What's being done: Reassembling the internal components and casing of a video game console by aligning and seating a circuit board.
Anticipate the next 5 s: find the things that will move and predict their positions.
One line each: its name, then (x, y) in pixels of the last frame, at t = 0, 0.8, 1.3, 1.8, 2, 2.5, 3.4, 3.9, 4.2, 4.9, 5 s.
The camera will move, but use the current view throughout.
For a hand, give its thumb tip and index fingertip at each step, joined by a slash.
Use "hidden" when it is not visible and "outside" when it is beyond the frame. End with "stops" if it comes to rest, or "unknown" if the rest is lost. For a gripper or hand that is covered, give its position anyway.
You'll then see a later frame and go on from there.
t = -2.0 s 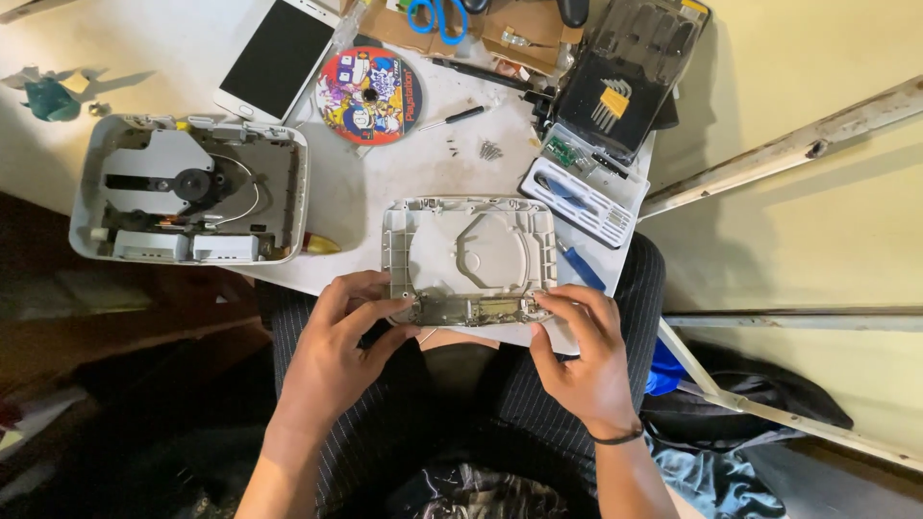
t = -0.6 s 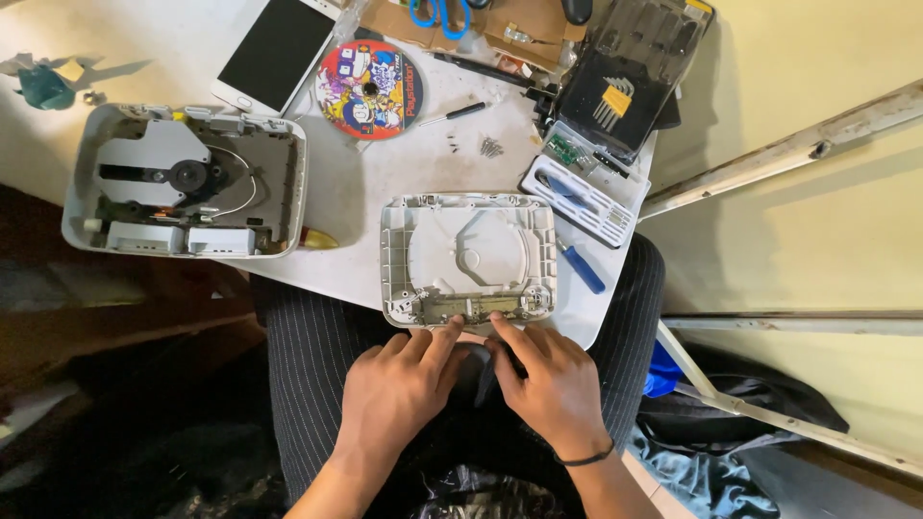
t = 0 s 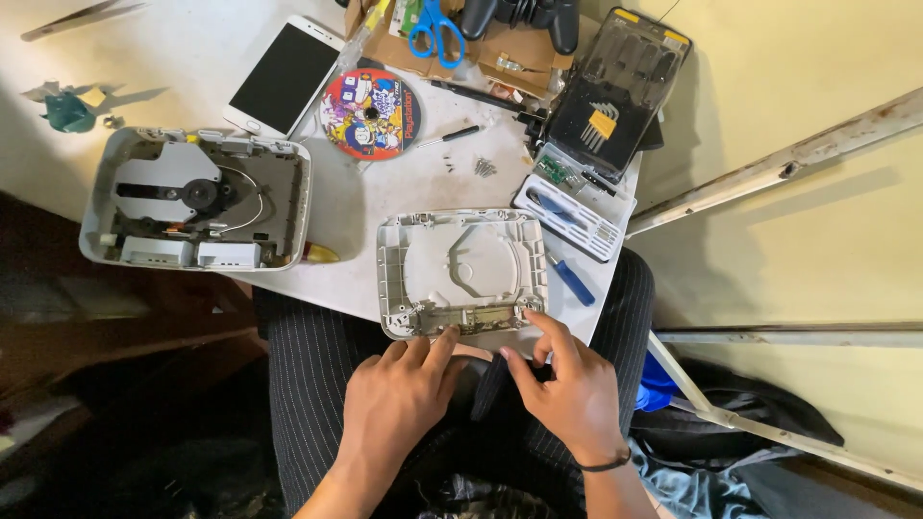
left hand: (463, 361)/(449, 329) (462, 367)/(445, 331) (462, 371)/(449, 323) (469, 375)/(450, 313) (469, 381)/(449, 312) (385, 206)/(367, 188) (355, 141)/(353, 141) (392, 194)/(374, 193) (474, 258)/(467, 256) (443, 378)/(457, 336) (481, 400)/(490, 359)
right hand: (508, 352)/(529, 315) (491, 355)/(496, 313) (495, 355)/(499, 317) (495, 356)/(499, 315) (497, 359)/(501, 316) (505, 340)/(523, 304) (516, 328)/(530, 302) (519, 328)/(531, 297) (535, 319)/(529, 302) (534, 374)/(514, 352) (526, 385)/(500, 359)

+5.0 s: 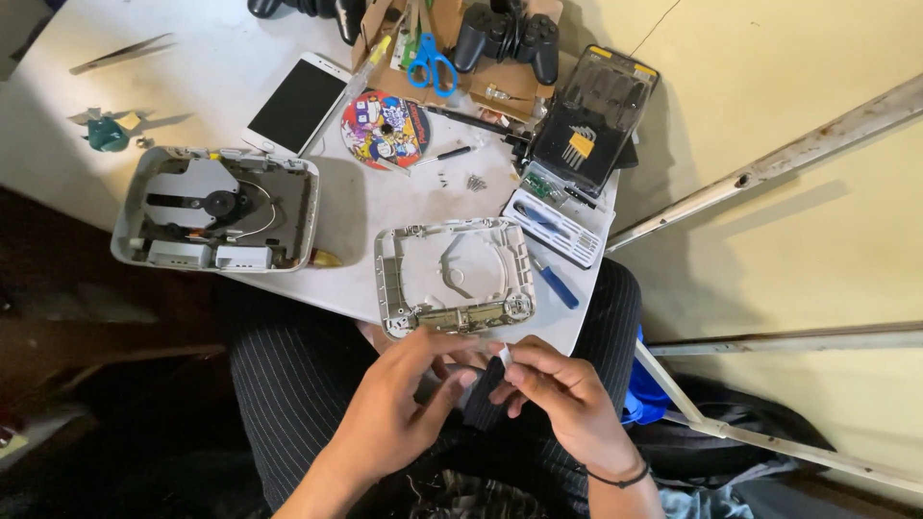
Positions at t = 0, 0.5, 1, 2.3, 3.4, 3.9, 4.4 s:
short white ribbon cable: (505, 356) (484, 377) (492, 362) (482, 330) stops
left hand: (471, 380)/(479, 343) (475, 380)/(468, 396) (481, 369)/(474, 389) (448, 338)/(448, 333) (452, 343)/(449, 343) stops
right hand: (513, 373)/(490, 351) (506, 383)/(513, 356) (505, 372)/(509, 351) (504, 333)/(547, 327) (502, 339)/(512, 327) (506, 335)/(500, 329) (506, 334)/(498, 334)

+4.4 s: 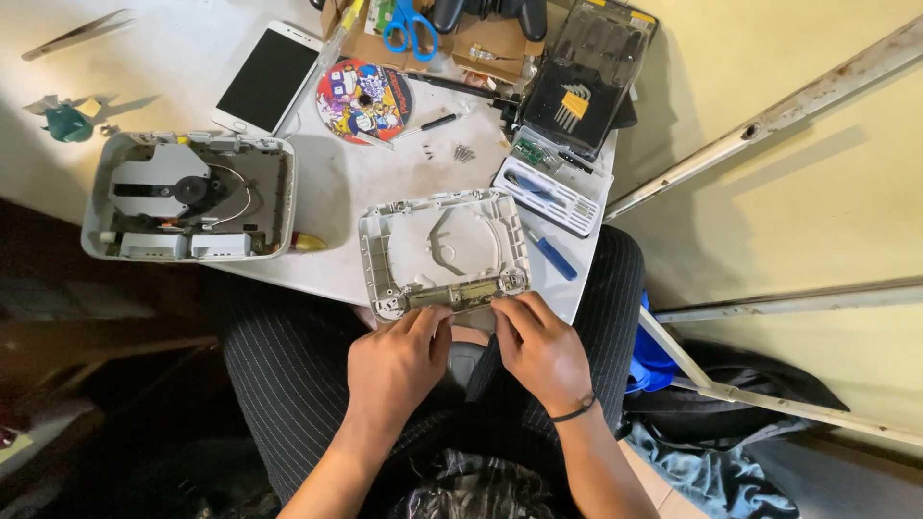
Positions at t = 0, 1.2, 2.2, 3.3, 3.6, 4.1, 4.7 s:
short white ribbon cable: (473, 307) (502, 322) (475, 296) (479, 305) (478, 308) stops
left hand: (446, 322)/(442, 322) (462, 340)/(459, 327) (449, 312)/(447, 307) stops
right hand: (499, 310)/(492, 310) (507, 340)/(505, 336) (519, 299)/(490, 290) (494, 311)/(493, 303) (491, 308)/(492, 307) (495, 313)/(494, 312) (499, 311)/(494, 311)

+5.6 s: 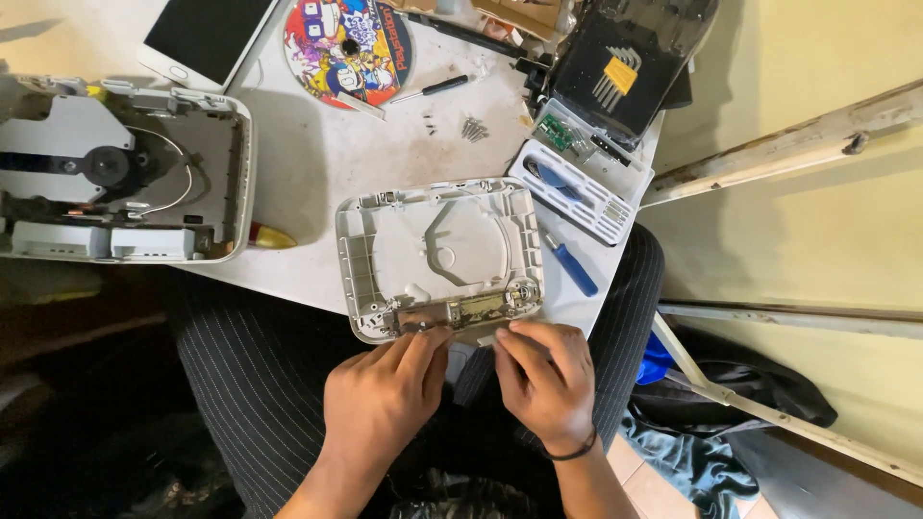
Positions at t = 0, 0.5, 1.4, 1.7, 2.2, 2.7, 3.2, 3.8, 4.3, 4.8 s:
short white ribbon cable: (486, 340) (496, 339) (564, 328) (568, 307) (542, 345) (530, 346) (532, 350) (533, 345) stops
left hand: (445, 336)/(440, 337) (438, 338)/(440, 341) (434, 333)/(436, 341) (489, 322)/(483, 312) (485, 313)/(474, 310) (488, 311)/(477, 304) (489, 309)/(477, 304) (488, 315)/(475, 311) stops
right hand: (498, 338)/(500, 334) (506, 338)/(509, 334) (561, 337)/(571, 337) (564, 324)/(589, 315) (523, 339)/(525, 324) (517, 329)/(516, 322) (516, 331)/(516, 322) (509, 331)/(510, 318) (499, 314)/(511, 319) (514, 318)/(519, 318)

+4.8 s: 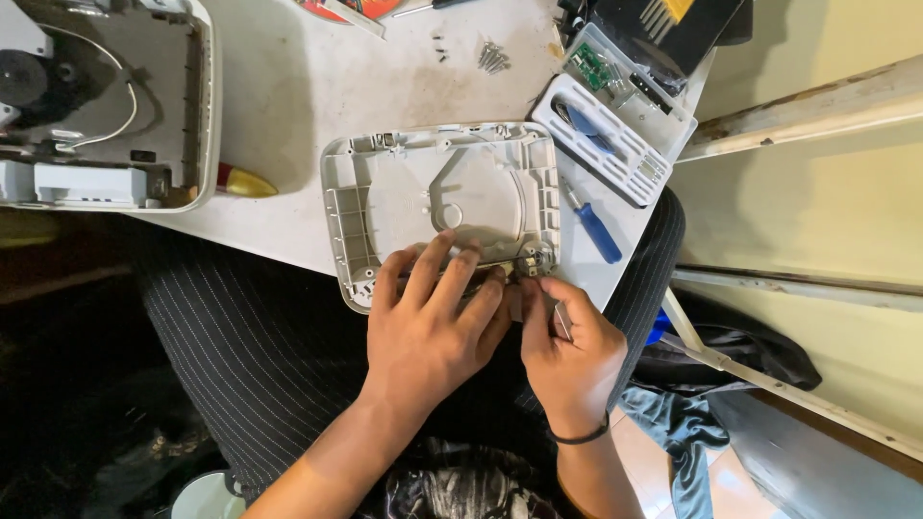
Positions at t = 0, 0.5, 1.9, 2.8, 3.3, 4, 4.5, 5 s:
short white ribbon cable: (558, 317) (555, 315) (574, 318) (510, 361) (499, 359) (510, 366) (523, 316) (525, 285)
left hand: (508, 284)/(490, 285) (512, 286)/(495, 277) (481, 303)/(503, 284) (490, 394)/(498, 385) (482, 383)/(484, 394) (489, 409)/(484, 400) (422, 321)/(392, 279) (460, 335)/(415, 302)
right hand: (532, 288)/(538, 288) (522, 287)/(525, 292) (580, 310)/(563, 281) (517, 359)/(531, 334) (502, 377)/(501, 359) (517, 357)/(512, 358) (529, 328)/(556, 315) (539, 278)/(566, 282)

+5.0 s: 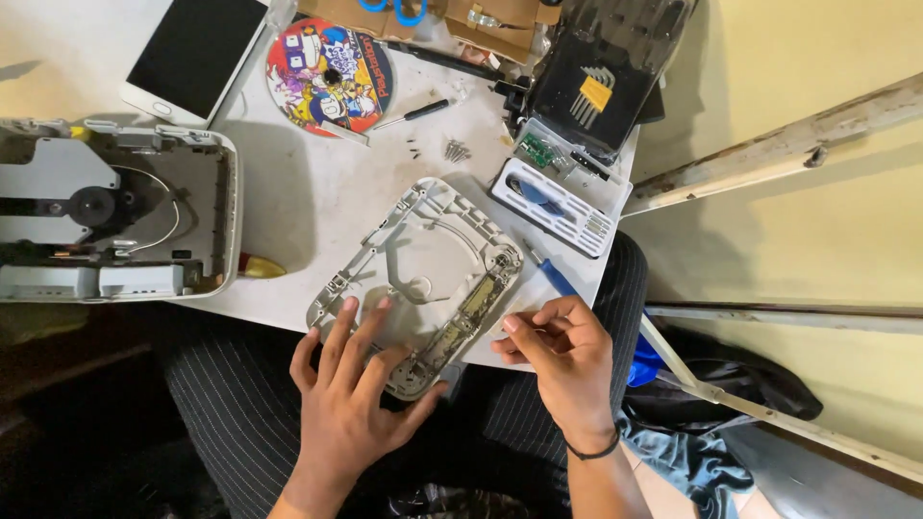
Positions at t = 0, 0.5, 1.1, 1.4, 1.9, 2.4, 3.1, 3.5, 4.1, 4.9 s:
right hand: (512, 324)/(535, 326) (500, 314)/(534, 319) (504, 311)/(531, 314) (501, 315)/(530, 315) (500, 311)/(529, 313) (494, 318)/(514, 299) (498, 319)/(509, 299) stops

